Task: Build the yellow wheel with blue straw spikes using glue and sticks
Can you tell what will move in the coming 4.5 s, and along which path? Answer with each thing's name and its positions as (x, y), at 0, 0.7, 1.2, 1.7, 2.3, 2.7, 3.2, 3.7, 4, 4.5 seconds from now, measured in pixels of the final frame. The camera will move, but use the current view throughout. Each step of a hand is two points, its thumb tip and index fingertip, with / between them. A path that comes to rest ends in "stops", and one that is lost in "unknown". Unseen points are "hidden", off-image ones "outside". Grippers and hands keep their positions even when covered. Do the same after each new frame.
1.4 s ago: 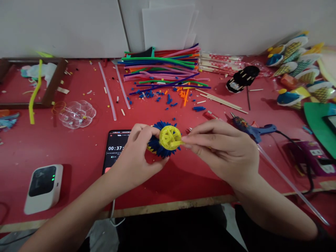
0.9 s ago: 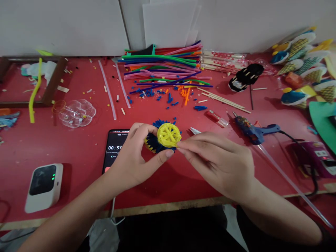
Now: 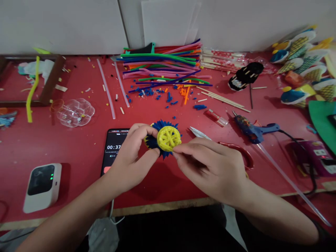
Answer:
yellow straw strip: (173, 150) (171, 151) (173, 150) (174, 149) (174, 148) (173, 147) (173, 149) (172, 145) (172, 144) (180, 138)
left hand: (156, 149)/(159, 140) (163, 146)/(159, 139) (160, 145)/(157, 138) (160, 146)/(159, 139) (161, 148)/(159, 141) (160, 147)/(158, 140) (159, 149)/(158, 142) (161, 144)/(151, 125) (165, 144)/(152, 125) (165, 146)/(153, 126)
right hand: (180, 153)/(173, 153) (178, 153)/(175, 161) (185, 154)/(176, 156) (186, 148)/(178, 152) (186, 145)/(178, 157) (185, 142)/(179, 152) (183, 146)/(176, 158) (183, 144)/(173, 150) (185, 146)/(174, 152) (186, 140)/(184, 130)

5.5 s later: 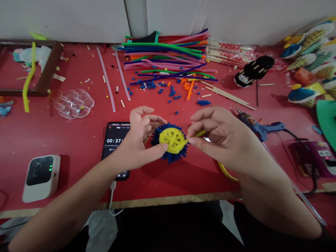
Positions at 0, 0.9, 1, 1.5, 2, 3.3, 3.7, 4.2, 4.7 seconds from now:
yellow wheel with blue straw spikes: (171, 141) (171, 137) (171, 137) (171, 137) (172, 138) (170, 134) stops
yellow straw strip: (186, 141) (185, 142) (184, 141) (183, 140) (183, 138) (178, 143) (181, 141) (181, 137) (181, 135)
left hand: (168, 147)/(154, 117) (169, 149)/(180, 153) (169, 149)/(180, 153) (167, 147)/(172, 148) (168, 147)/(172, 150) (166, 146)/(174, 146) (166, 146)/(175, 148) stops
right hand: (190, 140)/(194, 124) (193, 140)/(194, 124) (192, 137)/(192, 119) (191, 135)/(194, 117) (186, 134)/(187, 121) (185, 145)/(186, 130) (192, 139)/(190, 125) (186, 134)/(192, 117) (182, 135)/(188, 113)

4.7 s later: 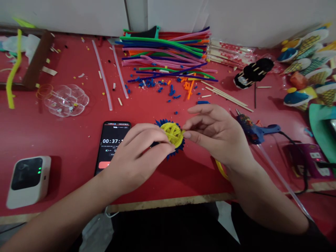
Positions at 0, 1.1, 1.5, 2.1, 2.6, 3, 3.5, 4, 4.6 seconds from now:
yellow wheel with blue straw spikes: (171, 136) (167, 133) (167, 134) (167, 134) (165, 134) (165, 134) (161, 139) (163, 134) (161, 134)
left hand: (167, 148)/(175, 152) (163, 148)/(169, 150) (164, 146)/(170, 151) (164, 145)/(169, 148) (161, 140)/(152, 128) (147, 120)/(152, 124) (171, 148)/(167, 128) (169, 148)/(169, 127) (161, 144)/(165, 130)
right hand: (183, 137)/(190, 115) (179, 140)/(189, 117) (178, 135)/(188, 115) (176, 135)/(182, 118) (176, 135)/(184, 117) (175, 134)/(182, 117) (173, 139)/(179, 120) (176, 145)/(183, 124) (177, 145)/(181, 126)

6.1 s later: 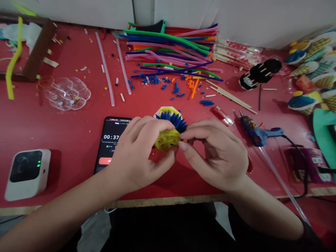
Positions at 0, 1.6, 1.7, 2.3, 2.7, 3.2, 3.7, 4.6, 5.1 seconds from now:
yellow wheel with blue straw spikes: (169, 134) (165, 132) (164, 132) (164, 129) (162, 135) (161, 139) (162, 138) (167, 132) (167, 132)
small yellow straw piece: hidden hidden hidden hidden (194, 89) (168, 125) (182, 136) hidden hidden
left hand: (169, 144)/(175, 133) (166, 142)/(161, 117) (166, 142)/(161, 117) (159, 136)/(161, 118) (171, 144)/(162, 124) (177, 154)/(162, 128) (165, 146)/(168, 124) (167, 140)/(170, 144) (168, 142)/(170, 146)
right hand: (181, 143)/(179, 142) (212, 65)/(206, 66) (214, 62)/(209, 64) (212, 41)/(219, 54) (193, 92)/(198, 97) (175, 128)/(172, 131) (192, 128)/(187, 134) (188, 141)/(181, 141) (184, 127)/(182, 141)

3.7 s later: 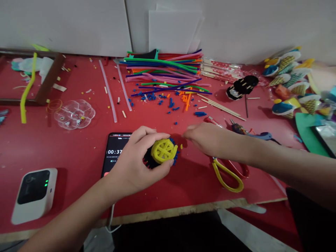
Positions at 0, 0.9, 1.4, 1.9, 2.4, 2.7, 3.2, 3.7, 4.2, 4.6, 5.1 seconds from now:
yellow wheel with blue straw spikes: (163, 150) (168, 145) (168, 145) (170, 144) (167, 145) (167, 145) (168, 145) (169, 145) (172, 138) stops
left hand: (167, 157)/(168, 138) (168, 153)/(171, 156) (169, 154)/(172, 157) (170, 156)/(174, 153) (169, 155)/(167, 140) (169, 154)/(167, 140) (170, 155)/(165, 136) (167, 158)/(162, 134) (166, 154)/(174, 147) (166, 156)/(173, 159) (164, 155)/(171, 158)
right hand: (190, 138)/(186, 143) (187, 152)/(180, 152) (182, 141)/(181, 152) (182, 143)/(181, 147) (181, 150)/(183, 152) (179, 147)/(182, 149) (175, 149)/(175, 136) (178, 150)/(164, 135) (177, 145)/(178, 134) (179, 142)/(178, 133) (190, 145)/(183, 149)

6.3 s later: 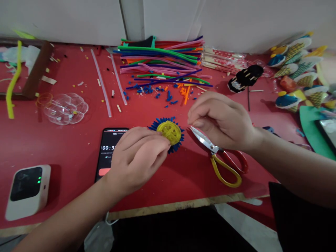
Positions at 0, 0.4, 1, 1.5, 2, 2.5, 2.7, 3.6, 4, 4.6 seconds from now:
yellow wheel with blue straw spikes: (169, 134) (168, 134) (164, 134) (161, 126) (161, 126) (169, 133) (169, 134) (164, 145) (165, 150) (167, 150)
blue hot glue gun: (264, 130) (264, 130) (264, 130) (264, 130) (264, 130) (264, 130) (264, 130) (251, 131) (248, 141) (237, 175)
left hand: (166, 149)/(172, 150) (167, 150)/(168, 144) (158, 156)/(168, 123) (143, 207)/(180, 140) (153, 166)/(170, 136) (165, 146)/(172, 117) (165, 143)/(170, 119) (167, 154)/(163, 138) (164, 162)/(163, 140) (168, 160)/(162, 140)
right hand: (193, 123)/(192, 131) (194, 127)/(195, 131) (172, 137)/(173, 138) (173, 143)/(174, 144) (224, 20)/(197, 76) (180, 102)/(172, 98) (190, 113)/(183, 110) (254, 136)/(248, 127) unknown

